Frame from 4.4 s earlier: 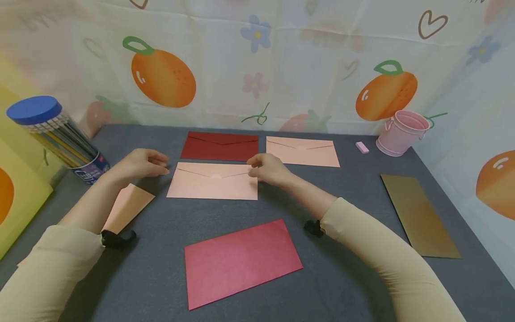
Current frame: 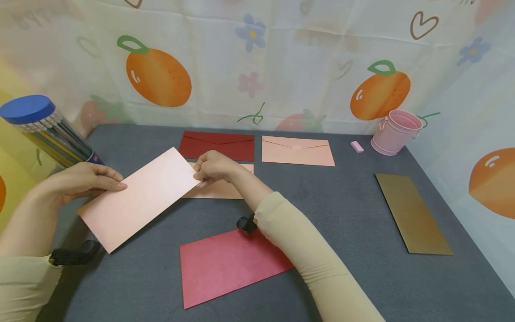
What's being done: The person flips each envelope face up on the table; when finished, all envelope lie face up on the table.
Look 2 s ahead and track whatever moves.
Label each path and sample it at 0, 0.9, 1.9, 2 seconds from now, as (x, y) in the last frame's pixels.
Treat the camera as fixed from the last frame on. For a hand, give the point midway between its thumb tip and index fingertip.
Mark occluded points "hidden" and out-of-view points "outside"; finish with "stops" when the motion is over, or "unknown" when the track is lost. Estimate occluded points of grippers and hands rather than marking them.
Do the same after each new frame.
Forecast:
pale pink envelope: (141, 199) (193, 160) (240, 155) (244, 153)
left hand: (123, 185) (146, 166) (190, 166) (194, 165)
right hand: (190, 176) (242, 154) (285, 154) (288, 154)

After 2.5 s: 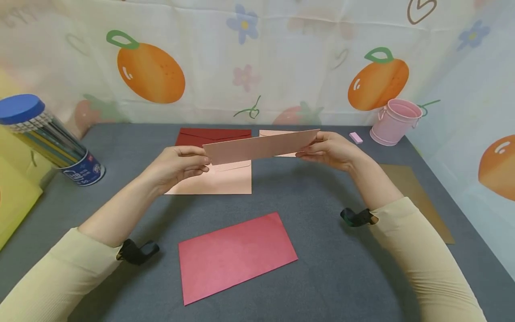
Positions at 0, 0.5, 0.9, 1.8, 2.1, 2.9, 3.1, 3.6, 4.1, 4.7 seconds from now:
pale pink envelope: (260, 147) (278, 158) (287, 162) (306, 170) (306, 173) (302, 176) stops
left hand: (204, 159) (223, 157) (235, 161) (257, 168) (260, 171) (255, 177) (255, 179) (253, 178) (256, 176) (252, 181)
right hand: (298, 146) (314, 148) (323, 153) (339, 158) (339, 160) (334, 165) (334, 166) (333, 165) (334, 164) (325, 163)

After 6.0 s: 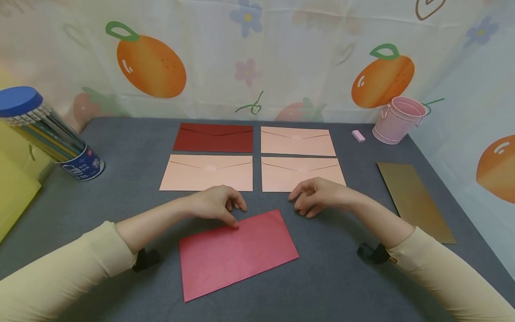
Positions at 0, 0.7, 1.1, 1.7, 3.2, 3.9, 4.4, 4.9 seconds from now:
red envelope: (236, 254) (236, 254) (236, 254) (236, 253) (270, 192) (267, 178) (267, 168) (263, 164)
left hand: (237, 218) (240, 226) (240, 226) (240, 226) (217, 187) (215, 177) (212, 170) (210, 167)
right hand: (289, 203) (282, 212) (277, 216) (277, 216) (314, 182) (311, 174) (313, 166) (311, 165)

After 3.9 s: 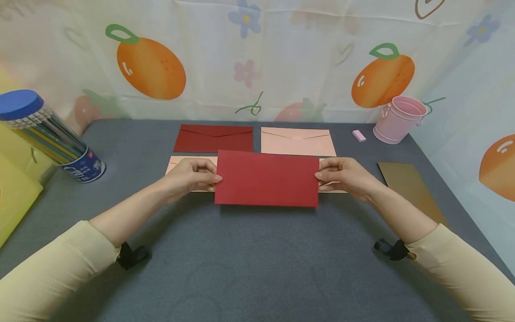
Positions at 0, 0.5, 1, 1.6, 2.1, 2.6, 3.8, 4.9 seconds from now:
red envelope: (267, 179) (267, 169) (263, 165) (263, 167) (261, 176) (250, 185) (209, 209) (200, 218)
left hand: (215, 178) (212, 171) (209, 168) (210, 168) (212, 162) (203, 165) (164, 188) (161, 195)
right hand: (311, 175) (313, 167) (311, 166) (308, 168) (303, 168) (290, 174) (252, 186) (245, 200)

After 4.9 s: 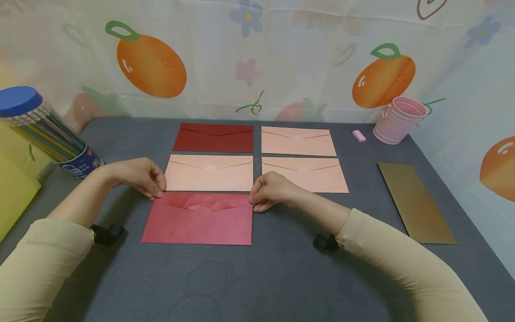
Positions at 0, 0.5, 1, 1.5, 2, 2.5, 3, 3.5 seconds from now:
left hand: (160, 194) (159, 194) (158, 195) (157, 195) (176, 189) (217, 184) (249, 181) (283, 175)
right hand: (245, 199) (244, 199) (244, 199) (245, 198) (252, 187) (292, 168) (329, 165) (371, 160)

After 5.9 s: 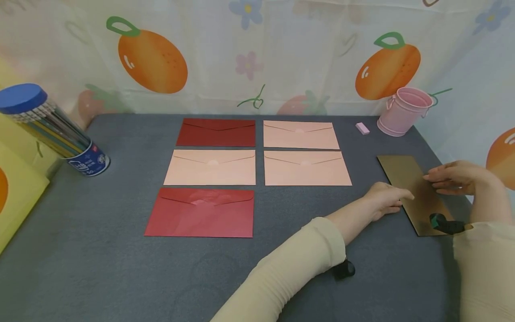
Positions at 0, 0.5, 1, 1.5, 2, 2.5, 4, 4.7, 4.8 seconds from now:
gold envelope: (416, 193) (415, 192) (408, 181) (386, 168) (358, 145) (333, 126) (311, 148) stops
left hand: (401, 194) (398, 193) (385, 183) (362, 171) (335, 151) (314, 135) (260, 144) (256, 151) (255, 150)

